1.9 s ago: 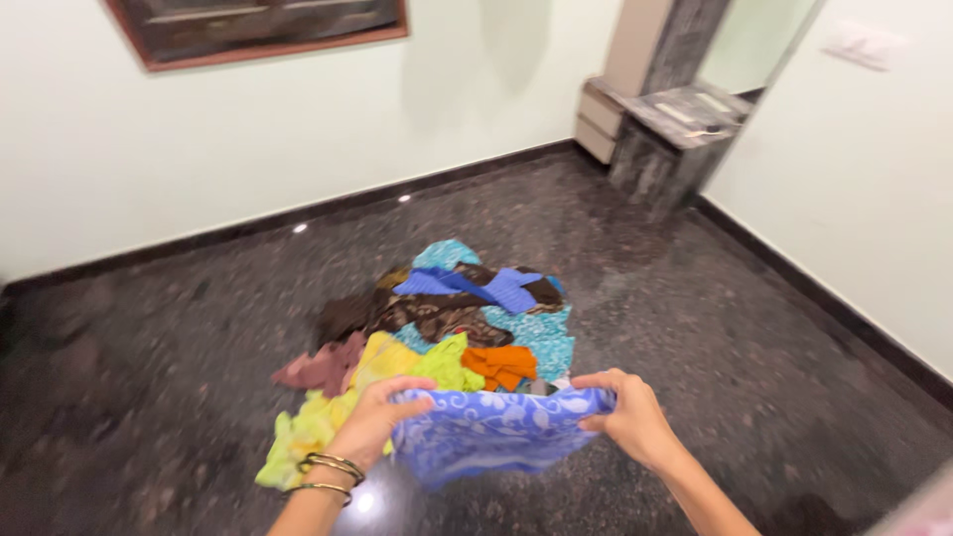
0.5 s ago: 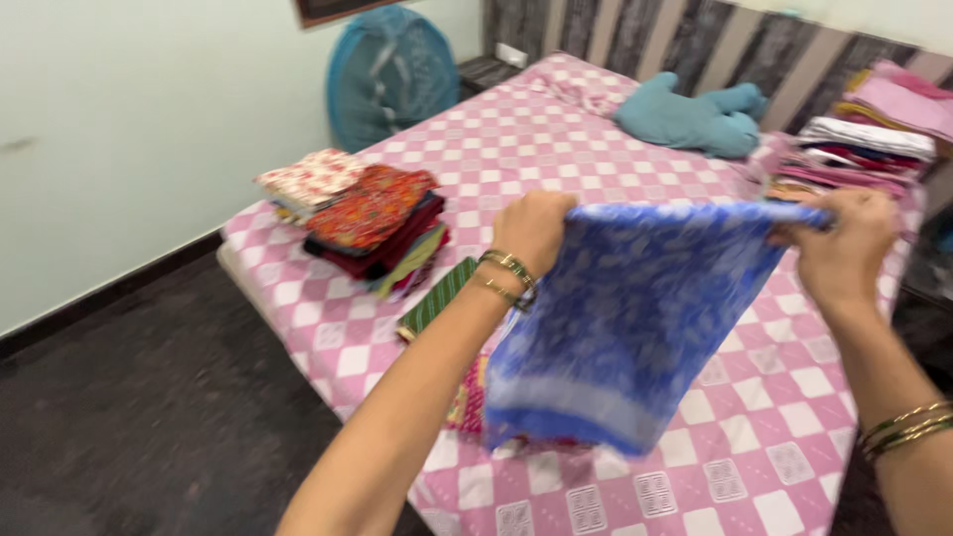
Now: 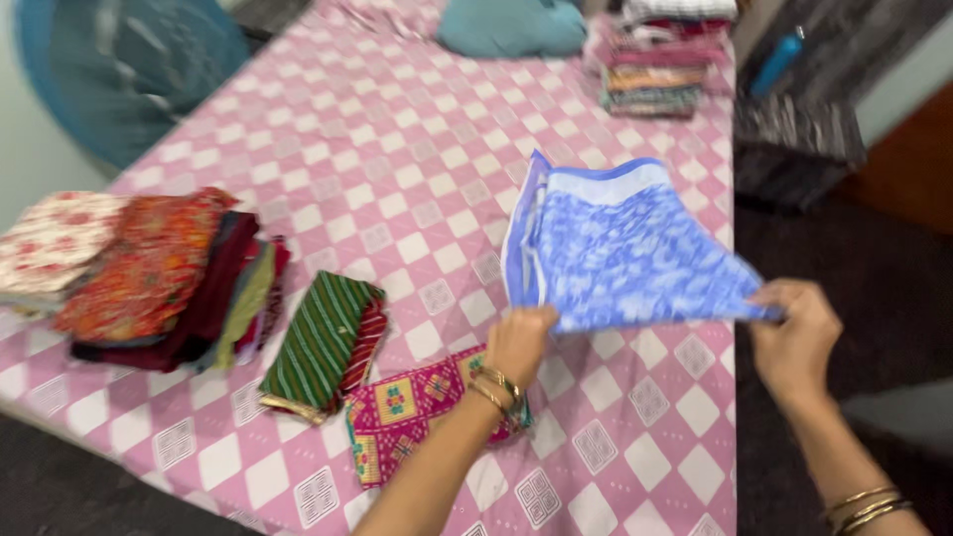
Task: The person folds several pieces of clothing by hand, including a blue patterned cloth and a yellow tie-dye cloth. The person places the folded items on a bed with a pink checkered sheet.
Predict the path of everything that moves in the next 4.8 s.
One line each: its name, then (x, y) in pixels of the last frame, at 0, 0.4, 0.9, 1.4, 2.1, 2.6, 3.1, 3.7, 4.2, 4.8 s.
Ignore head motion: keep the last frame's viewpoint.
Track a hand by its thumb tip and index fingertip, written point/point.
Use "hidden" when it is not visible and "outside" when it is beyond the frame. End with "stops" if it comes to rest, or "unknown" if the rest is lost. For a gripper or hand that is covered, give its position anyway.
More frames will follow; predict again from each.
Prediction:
blue floral patterned cloth: (618, 253) (587, 323) (588, 322) (588, 322) (588, 322) (588, 322) (599, 370) (595, 379) (535, 456) (550, 328)
magenta cloth with yellow squares: (424, 412) (424, 412) (447, 415) (463, 404) (314, 359) (306, 351) stops
left hand: (539, 328)/(548, 328) (533, 423)/(540, 421) (391, 444)/(352, 457) (398, 402)/(398, 404) (286, 427)/(285, 432) (325, 425)/(351, 443) (489, 469)/(496, 473) (599, 477)/(585, 465) (471, 507)/(480, 488) (396, 357)/(411, 350)
right hand: (754, 308)/(758, 301) (694, 442)/(691, 429) (490, 436)/(489, 441) (501, 362)/(497, 361) (336, 297)/(339, 297) (411, 342)/(410, 342) (663, 471)/(692, 476) (642, 494)/(628, 489) (632, 445)/(616, 438) (712, 341)/(695, 328)

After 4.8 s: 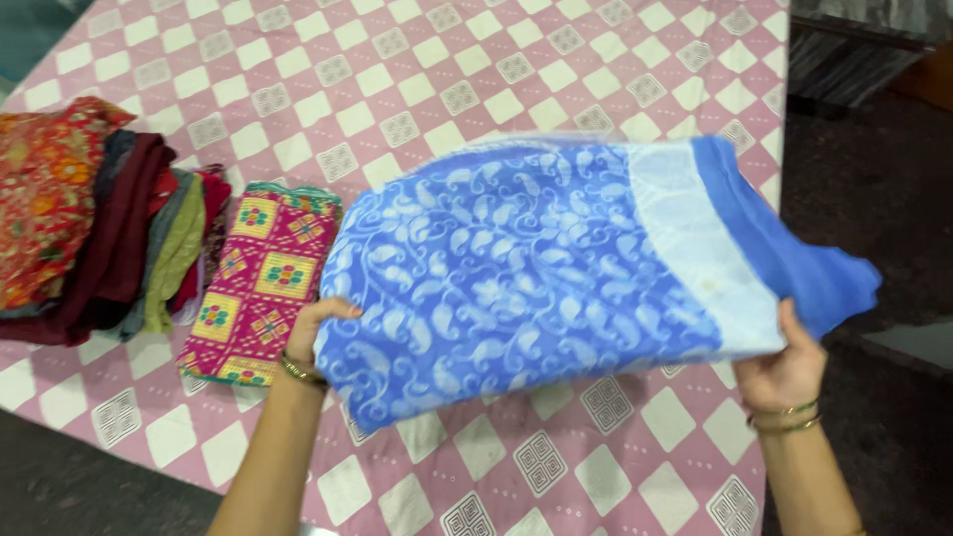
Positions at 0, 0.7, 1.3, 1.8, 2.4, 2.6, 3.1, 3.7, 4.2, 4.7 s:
blue floral patterned cloth: (558, 275) (553, 404) (555, 396) (570, 395) (566, 394) (568, 393) (517, 387) (515, 379) (516, 358) (554, 356)
left hand: (351, 313)/(373, 303) (430, 447)/(386, 410) (513, 415)/(502, 372) (547, 368)/(538, 332) (510, 448)/(500, 403) (470, 415)/(429, 383) (434, 414)/(396, 406) (435, 419)/(409, 408) (447, 412)/(440, 400) (593, 404)/(577, 345)
right hand: (787, 304)/(760, 283) (697, 458)/(720, 444) (645, 393)/(658, 381) (710, 388)/(747, 382) (695, 453)/(706, 449) (694, 435)/(705, 418) (562, 404)/(569, 382) (545, 326)/(568, 288) (571, 332)/(596, 301) (543, 399)/(550, 360)

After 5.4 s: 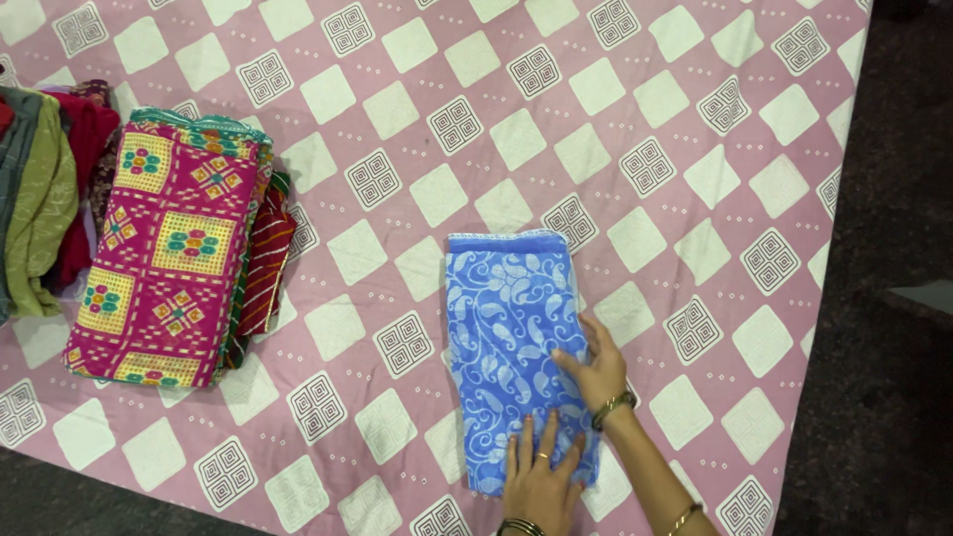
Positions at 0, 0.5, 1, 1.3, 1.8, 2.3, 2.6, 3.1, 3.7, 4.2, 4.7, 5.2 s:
blue floral patterned cloth: (518, 357) (526, 359) (449, 406) (165, 420) (25, 297) (59, 295) (79, 275) stops
left hand: (579, 491)/(582, 436) (556, 443)/(556, 431) (450, 458)/(431, 413) (215, 459)/(213, 419) (179, 374)/(154, 369) (202, 411)/(180, 400) outside outside outside outside outside outside
right hand: (556, 353)/(583, 317) (546, 303)/(555, 303) (532, 340)/(539, 329) (349, 254)/(370, 245) (207, 204)/(227, 190) (220, 276)/(255, 226) (180, 470)/(186, 452) outside outside outside outside outside

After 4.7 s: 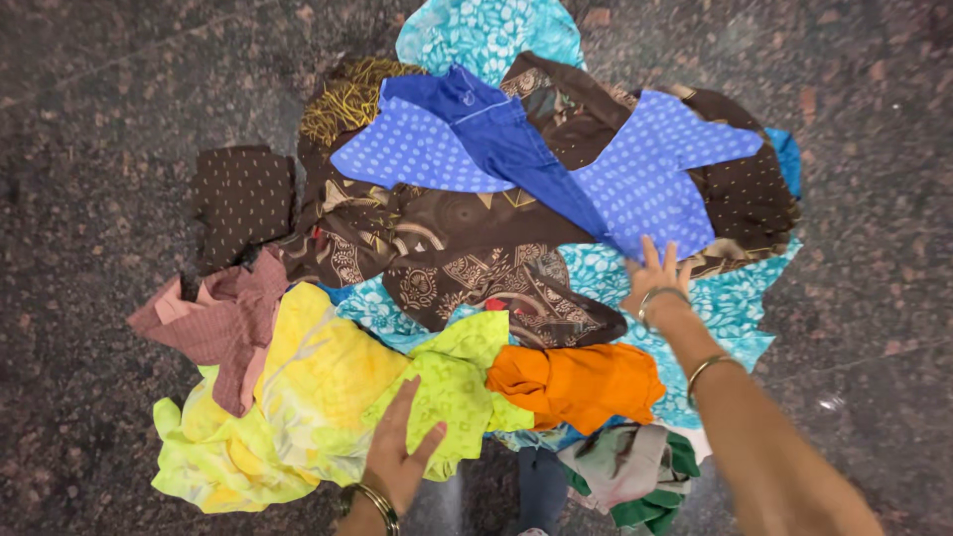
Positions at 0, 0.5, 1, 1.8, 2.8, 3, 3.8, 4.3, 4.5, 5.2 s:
blue polka-dot blouse: (543, 171) (443, 315) (464, 499) outside outside outside outside outside outside outside
left hand: (443, 427)/(414, 379) (425, 424)/(449, 413) outside unknown
right hand: (627, 305)/(629, 260) (432, 528)/(475, 508) outside unknown

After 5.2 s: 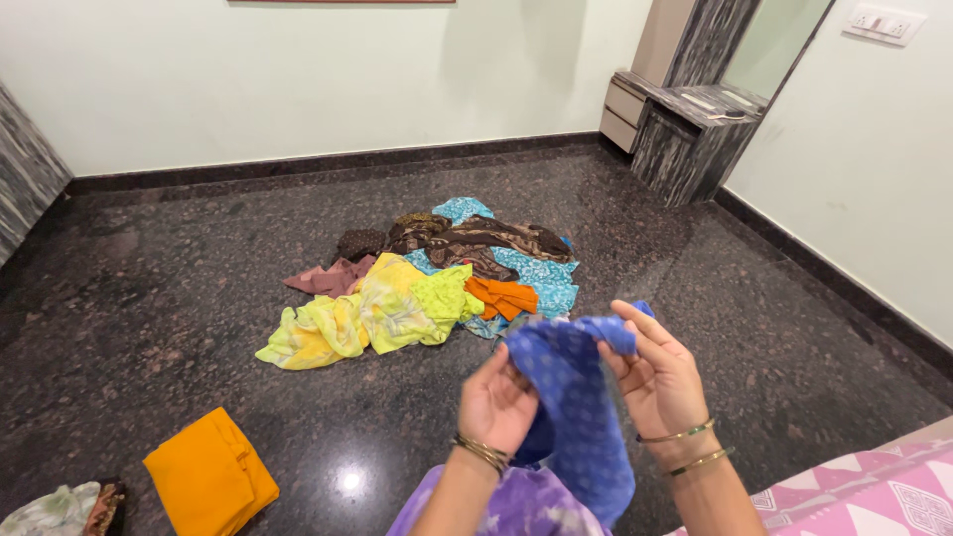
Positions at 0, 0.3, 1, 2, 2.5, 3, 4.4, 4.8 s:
blue polka-dot blouse: (573, 402) (524, 370) (556, 426) (548, 464) (570, 476) (584, 432) (565, 425) (569, 454)
left hand: (496, 344)/(515, 340) (530, 354)/(533, 313) (518, 363)/(527, 357) (544, 394)/(557, 399) (559, 426)/(553, 417) (510, 387)/(509, 383) (510, 395)/(511, 392) (554, 429)/(547, 410)
right hand: (641, 327)/(624, 304) (615, 354)/(627, 327) (599, 414)/(571, 401) (558, 405)/(555, 381) (560, 407)/(561, 400) (622, 360)/(625, 353) (612, 368)/(610, 362) (587, 377)/(579, 362)

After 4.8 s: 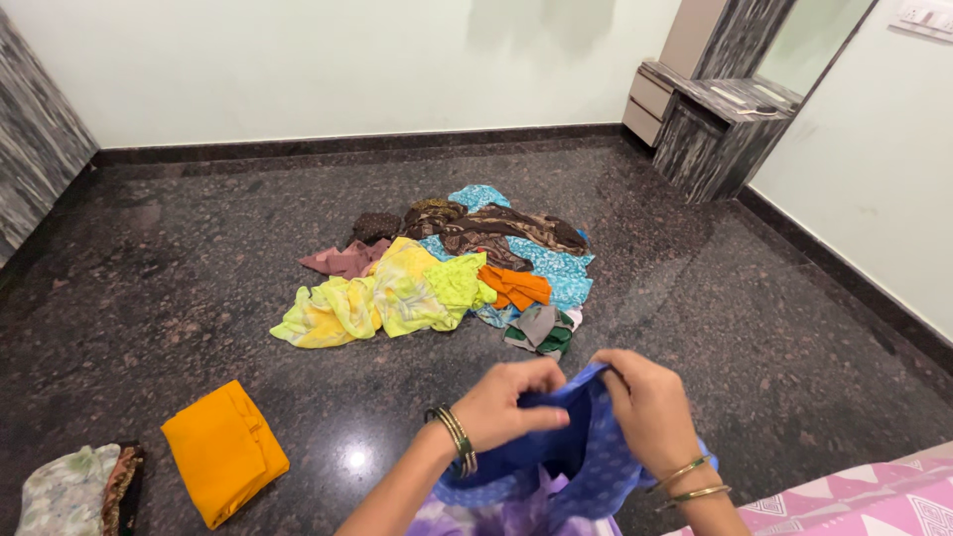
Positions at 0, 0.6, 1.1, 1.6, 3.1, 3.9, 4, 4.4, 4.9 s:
blue polka-dot blouse: (581, 447) (572, 401) (526, 432) (542, 425) (567, 447) (523, 372) (537, 379) (536, 414) (555, 426)
left hand: (568, 421)/(561, 402) (492, 371)/(486, 361) (528, 381)/(515, 380) (482, 351)/(471, 339) (557, 375)/(545, 365) (470, 289)/(455, 305) (520, 312)/(507, 331) (558, 335)/(559, 338) (557, 361)/(592, 341)
right hand: (604, 372)/(596, 356) (684, 339)/(678, 324) (546, 435)/(549, 413) (551, 440)/(548, 385) (571, 383)/(560, 363) (619, 326)/(628, 345) (576, 345)/(583, 358) (566, 352)/(560, 350) (585, 347)/(606, 334)

